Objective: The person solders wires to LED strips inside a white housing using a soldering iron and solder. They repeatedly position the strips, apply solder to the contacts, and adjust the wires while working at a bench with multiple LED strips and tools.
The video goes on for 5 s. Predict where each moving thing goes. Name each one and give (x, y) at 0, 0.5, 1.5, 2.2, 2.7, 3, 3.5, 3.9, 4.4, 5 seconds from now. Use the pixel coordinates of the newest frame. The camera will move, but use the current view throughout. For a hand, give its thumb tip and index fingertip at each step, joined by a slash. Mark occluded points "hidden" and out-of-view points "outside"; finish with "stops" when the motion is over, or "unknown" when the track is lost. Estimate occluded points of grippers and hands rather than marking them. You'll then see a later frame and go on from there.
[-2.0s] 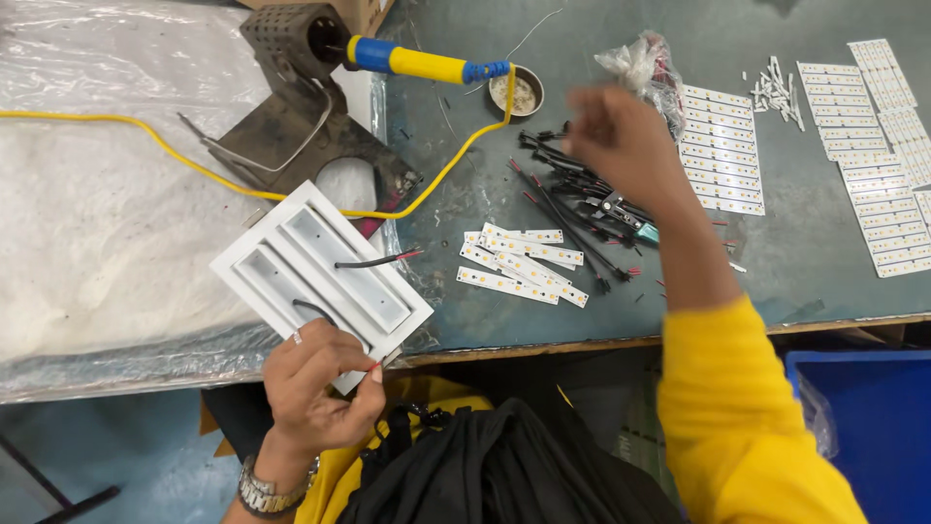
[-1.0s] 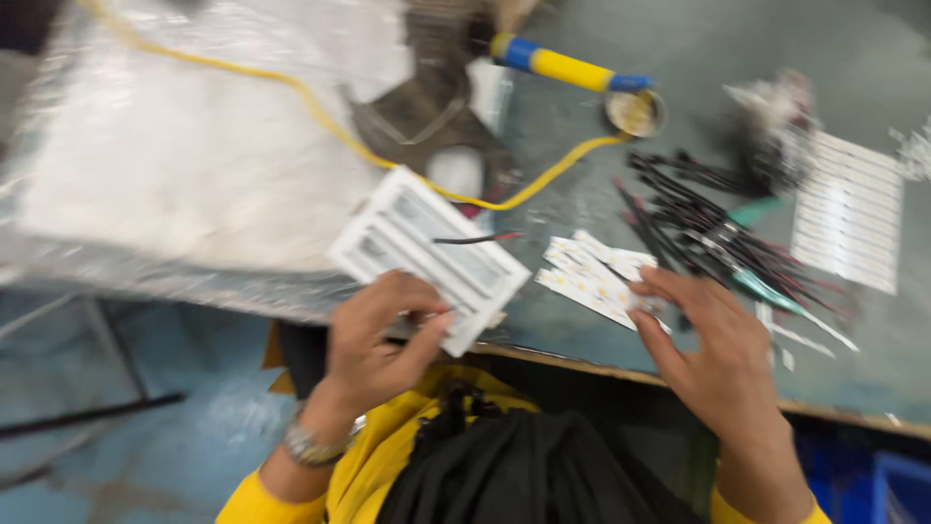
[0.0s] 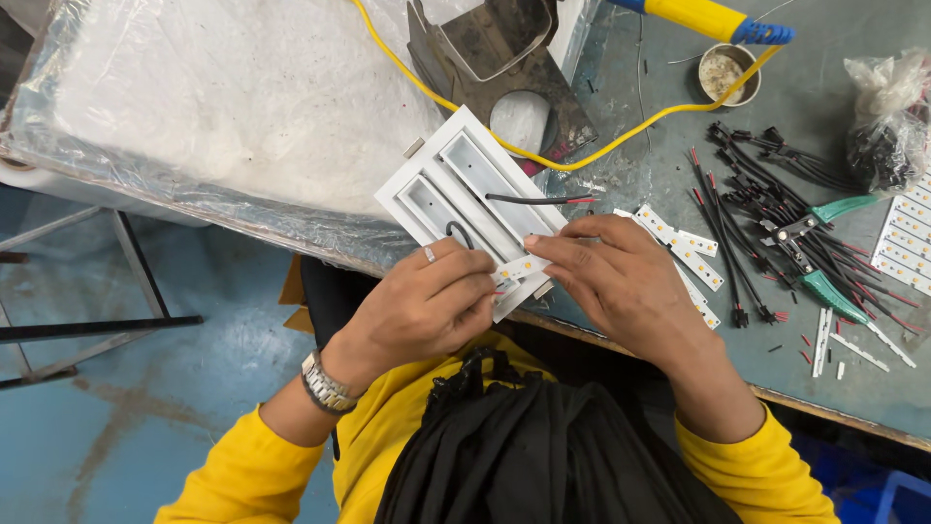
yellow and blue soldering iron: (655, 4) (655, 4) (655, 4) outside (817, 28) outside (883, 212) (885, 327) (775, 358) (683, 374)
white LED strip: (521, 268) (528, 270) (538, 263) (541, 259) (543, 260) (539, 264) (538, 258) (541, 262) stops
left hand: (489, 298)/(490, 284) (495, 300)/(496, 290) (492, 299)/(496, 280) (493, 295)/(495, 280) (494, 300)/(496, 284) (496, 300)/(503, 281) (496, 294)/(500, 278) (487, 304)/(493, 286) (489, 302)/(481, 292) (490, 297)/(473, 292)
right hand: (549, 274)/(533, 239) (554, 273)/(546, 242) (582, 270)/(588, 232) outside (824, 12)/outside outside/(921, 158) (924, 197)/(884, 197) (928, 341)/(883, 324) (772, 357)/(776, 318) (666, 349)/(674, 319)

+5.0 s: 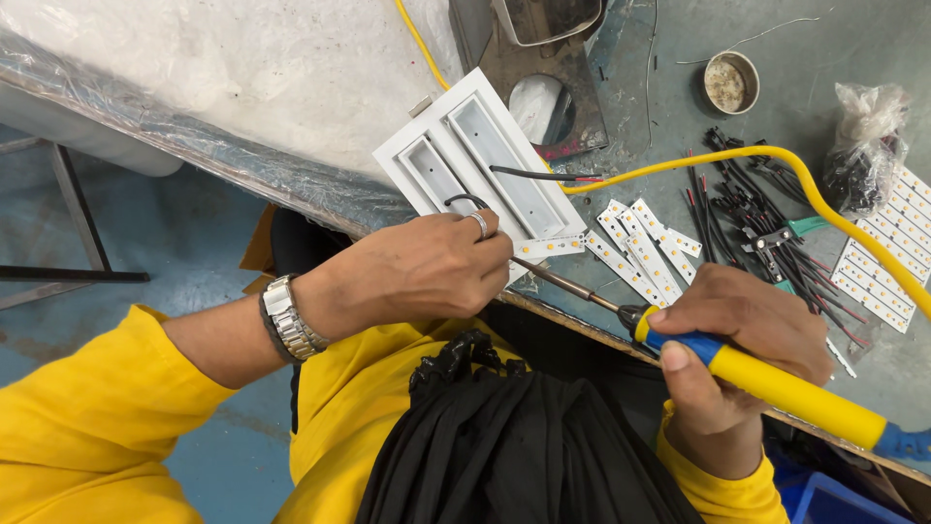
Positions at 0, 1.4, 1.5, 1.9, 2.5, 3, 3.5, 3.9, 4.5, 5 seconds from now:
yellow and blue soldering iron: (713, 357) (793, 345) (846, 309) (790, 208) (791, 183) (788, 184) (896, 308) (795, 361) (749, 367) (732, 371)
white LED strip: (535, 250) (528, 246) (528, 249) (519, 252) (516, 252) (517, 250) (536, 246) (532, 247) stops
black lead wire with red tip: (471, 199) (465, 202) (463, 203) (455, 210) (454, 210) (454, 210) (460, 200) stops
left hand: (481, 277)/(463, 269) (467, 277)/(459, 272) (462, 280)/(458, 273) (450, 287)/(465, 267) (450, 285)/(467, 264) (453, 285)/(468, 264) (477, 273)/(473, 260) (487, 278)/(483, 259) (491, 271)/(483, 274) (491, 271)/(477, 280)
right hand: (661, 339)/(669, 312) (751, 327)/(770, 302) (800, 287)/(818, 267) (763, 191)/(757, 183) (758, 166)/(753, 160) (759, 171)/(754, 165) (887, 323)/(857, 315) (753, 354)/(771, 329) (694, 350)/(699, 321) (677, 351)/(681, 318)

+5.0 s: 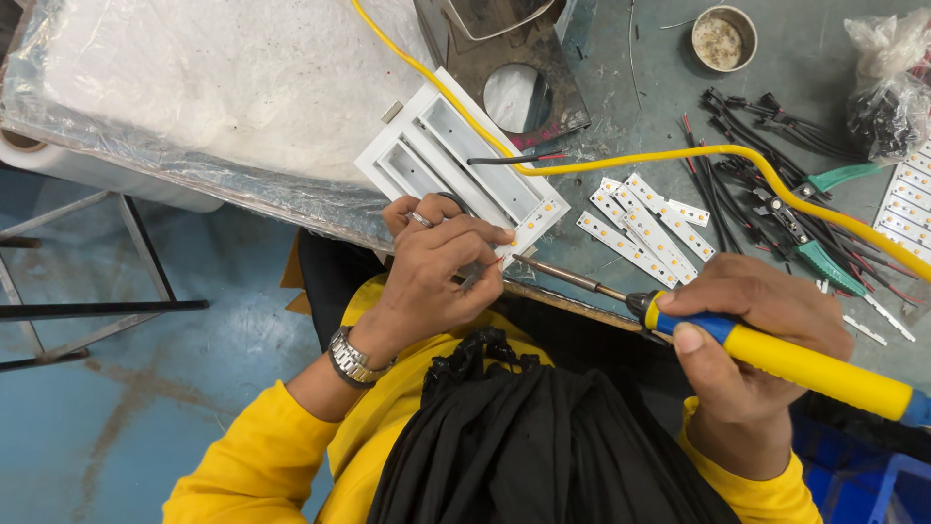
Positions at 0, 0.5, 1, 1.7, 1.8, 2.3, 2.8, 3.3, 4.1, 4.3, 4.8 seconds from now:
yellow and blue soldering iron: (727, 335) (737, 334) (844, 252) (590, 173) (558, 168) (549, 184) (625, 189) (703, 231) (690, 159) (694, 117) (734, 87)
white LED strip: (527, 231) (527, 227) (530, 227) (498, 180) (499, 187) (494, 194) (523, 198) (541, 237) (549, 235) (551, 231) (532, 229)
white two-slot light housing: (463, 176) (463, 176) (463, 176) (466, 165) (464, 164) (469, 158) (468, 168) (466, 172) (462, 173) stops
left hand: (494, 263)/(479, 273) (500, 261)/(489, 275) (508, 253)/(501, 246) (514, 143)/(503, 151) (516, 143)/(504, 152) (507, 150)/(499, 159) (514, 168)/(509, 175) (550, 229)/(527, 228) (533, 231)/(533, 223) (537, 224)/(533, 215) (530, 198)/(530, 190)
right hand: (677, 322)/(682, 289) (690, 320)/(697, 288) (809, 293)/(839, 234) (498, 231)/(555, 167) (492, 226)/(522, 179) (487, 225)/(519, 203) (526, 214)/(603, 183) (574, 255)/(688, 231) (566, 219)/(685, 144) (564, 181)/(695, 89) (591, 149)/(727, 61)

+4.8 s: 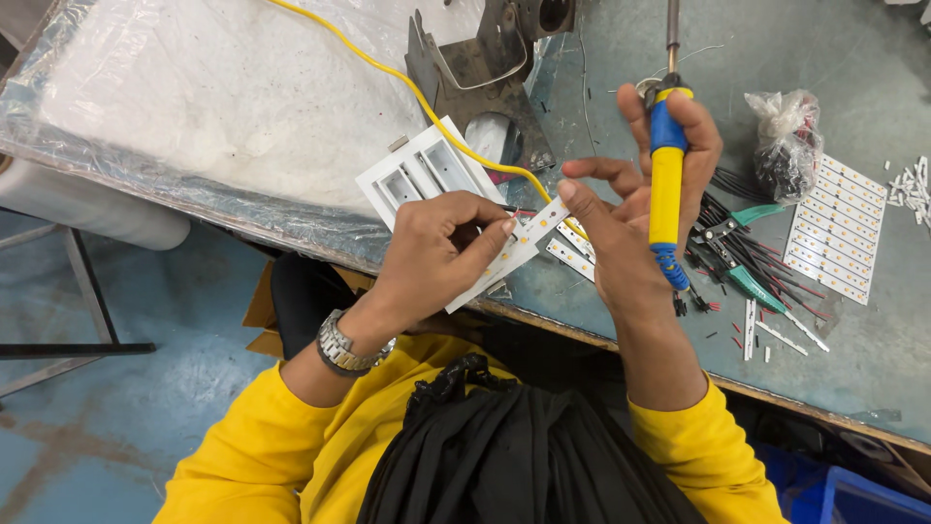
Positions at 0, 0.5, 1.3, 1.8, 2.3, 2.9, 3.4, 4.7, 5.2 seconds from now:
yellow and blue soldering iron: (668, 138) (601, 221) (574, 281) (569, 274) (564, 270) (557, 261) stops
white LED strip: (509, 255) (490, 283) (487, 282) (485, 281) (477, 275) (482, 265) (475, 277) stops
left hand: (507, 227)/(506, 220) (478, 293)/(475, 283) (472, 301)/(468, 291) (466, 292)/(457, 284) (455, 282)/(451, 271) (465, 277)/(457, 272) (433, 274)/(408, 249) (456, 277)/(449, 278) (462, 280)/(444, 281)
right hand: (557, 186)/(661, 118) (525, 256)/(593, 201) (522, 282)/(554, 278) (513, 285)/(546, 271) (514, 281)/(538, 272) (520, 263)/(524, 260) (525, 264)/(530, 264) (509, 270)/(526, 269) (507, 270)/(527, 268)

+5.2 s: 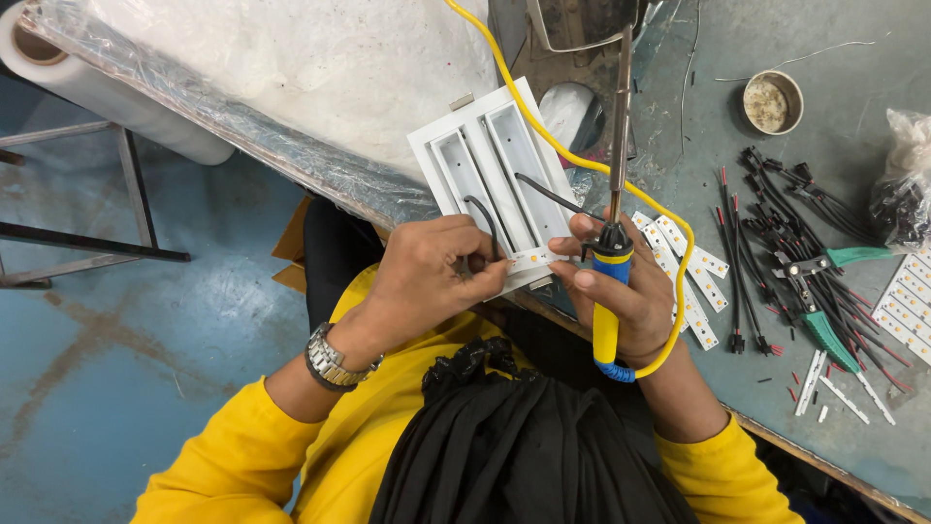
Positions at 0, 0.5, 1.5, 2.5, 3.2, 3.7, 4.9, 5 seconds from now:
yellow and blue soldering iron: (611, 271) (610, 273) (600, 271) (608, 266) (774, 343) (602, 291) (623, 253) (623, 252)
right hand: (554, 263)/(581, 270) (556, 262)/(579, 268) (555, 272)/(563, 271) (551, 259)/(581, 264) (697, 352)/(754, 334) (550, 285)/(584, 285) (558, 254)/(603, 233) (560, 256)/(603, 236)

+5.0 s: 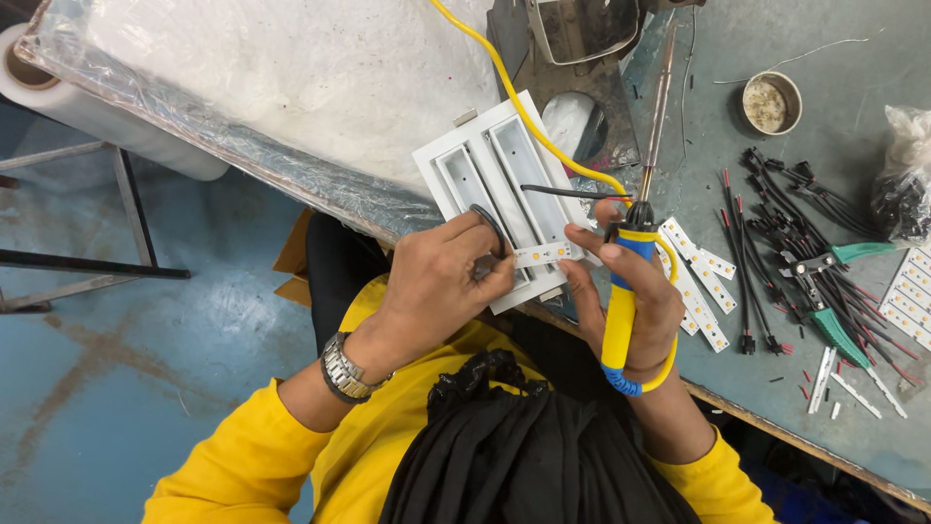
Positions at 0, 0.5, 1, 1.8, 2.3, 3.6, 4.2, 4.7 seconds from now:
yellow and blue soldering iron: (631, 259) (762, 360) (860, 384) (734, 333) (724, 343) (677, 387) (703, 411) (704, 410)
right hand: (567, 264)/(611, 245) (726, 365)/(784, 341) (844, 369)/(869, 346) (691, 323)/(738, 308) (674, 342)/(673, 311) (629, 366)/(627, 337) (652, 382)/(653, 352) (657, 387)/(658, 354)

